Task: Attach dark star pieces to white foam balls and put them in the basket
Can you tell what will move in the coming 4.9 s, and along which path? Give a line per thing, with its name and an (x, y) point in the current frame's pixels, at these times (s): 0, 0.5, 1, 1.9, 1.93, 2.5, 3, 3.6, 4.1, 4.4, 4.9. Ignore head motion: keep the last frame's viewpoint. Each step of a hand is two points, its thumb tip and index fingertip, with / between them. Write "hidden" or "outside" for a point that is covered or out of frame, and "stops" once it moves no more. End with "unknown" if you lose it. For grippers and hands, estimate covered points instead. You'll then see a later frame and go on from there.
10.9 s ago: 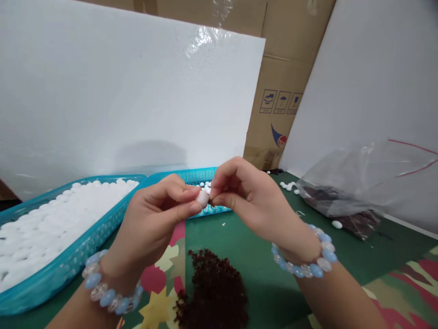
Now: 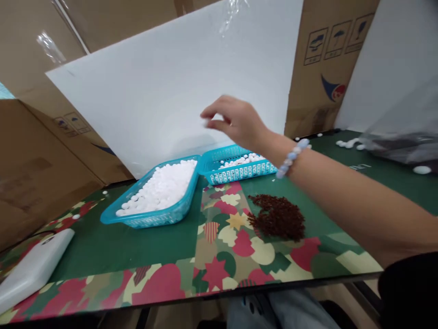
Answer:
white foam ball: (205, 122) (236, 154) (237, 184) (234, 139) (235, 139) (241, 113) (255, 119) (244, 117) (250, 116) (251, 117) (253, 120)
dark star piece: hidden hidden hidden hidden hidden hidden (279, 94) (267, 106) (258, 115) (261, 115) (263, 120)
right hand: (205, 124)/(198, 121) (235, 153)/(230, 152) (238, 186)/(234, 175) (254, 148)/(252, 147) (254, 148)/(256, 148) (263, 113)/(265, 103) (275, 103)/(282, 77) (263, 128)/(261, 122) (260, 122)/(267, 108) (261, 122)/(267, 108) (262, 126)/(268, 111)

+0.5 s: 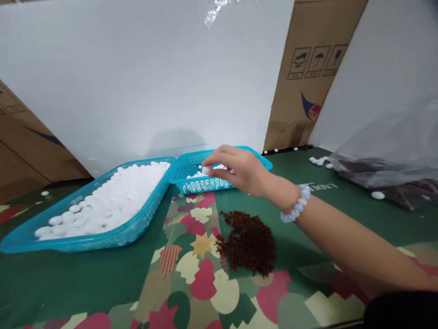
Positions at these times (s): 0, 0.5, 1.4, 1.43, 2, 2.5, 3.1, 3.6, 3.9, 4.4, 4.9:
white foam ball: (206, 170) (193, 222) (205, 151) (206, 152) (214, 122) (228, 133) (215, 128) (220, 129) (222, 131) (221, 137) (232, 136)
dark star piece: hidden hidden hidden hidden hidden (258, 107) (243, 120) (230, 130) (233, 131) (234, 139) (243, 136)
right hand: (205, 169)/(200, 166) (196, 224)/(191, 209) (225, 167)/(223, 168) (226, 167)/(227, 169) (240, 126)/(242, 115) (253, 117)/(263, 86) (236, 147)/(232, 140) (233, 138)/(241, 122) (234, 139)/(241, 123) (233, 145)/(241, 128) (240, 139)/(252, 129)

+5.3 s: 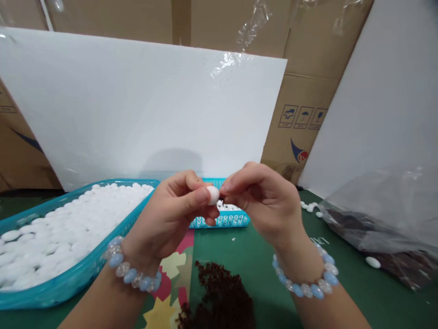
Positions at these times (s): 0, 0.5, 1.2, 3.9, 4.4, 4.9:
left hand: (219, 191)/(205, 201) (224, 187)/(210, 199) (227, 189)/(212, 198) (89, 232)/(95, 228) (103, 239)/(95, 250) (143, 205)/(145, 196)
right hand: (223, 194)/(229, 200) (225, 189)/(229, 196) (227, 187)/(222, 192) (207, 222)/(193, 223) (200, 302)/(198, 314) (195, 249)/(198, 253)

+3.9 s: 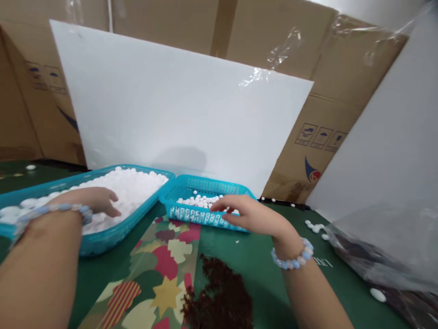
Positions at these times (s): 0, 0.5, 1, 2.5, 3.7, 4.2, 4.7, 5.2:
white foam ball: hidden hidden (165, 185) (215, 206) (210, 197) (215, 197) (221, 200) (228, 200)
dark star piece: hidden hidden (209, 236) (223, 208) (216, 198) (221, 199) (227, 200) hidden
left hand: (116, 204)/(119, 202) (126, 212)/(118, 220) (169, 188)/(170, 181) (219, 210)/(219, 204) (213, 197)/(212, 192) (219, 196)/(217, 192) (224, 202)/(221, 198) (233, 204)/(228, 199)
right hand: (221, 215)/(207, 214) (203, 287)/(200, 296) (209, 236)/(211, 240) (225, 208)/(224, 207) (216, 196)/(216, 191) (224, 195)/(219, 193) (231, 195)/(225, 201) (234, 204)/(228, 214)

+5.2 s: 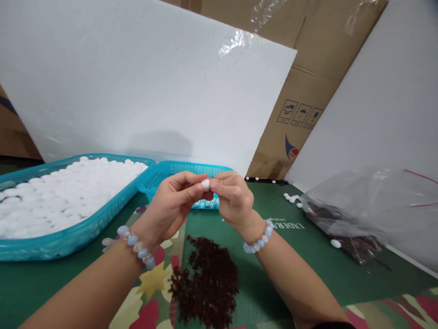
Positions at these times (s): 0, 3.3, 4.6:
left hand: (212, 187)/(207, 183) (76, 166)/(52, 170) (202, 191)/(200, 187)
right hand: (214, 188)/(207, 199) (197, 241)/(191, 249) (202, 194)/(204, 193)

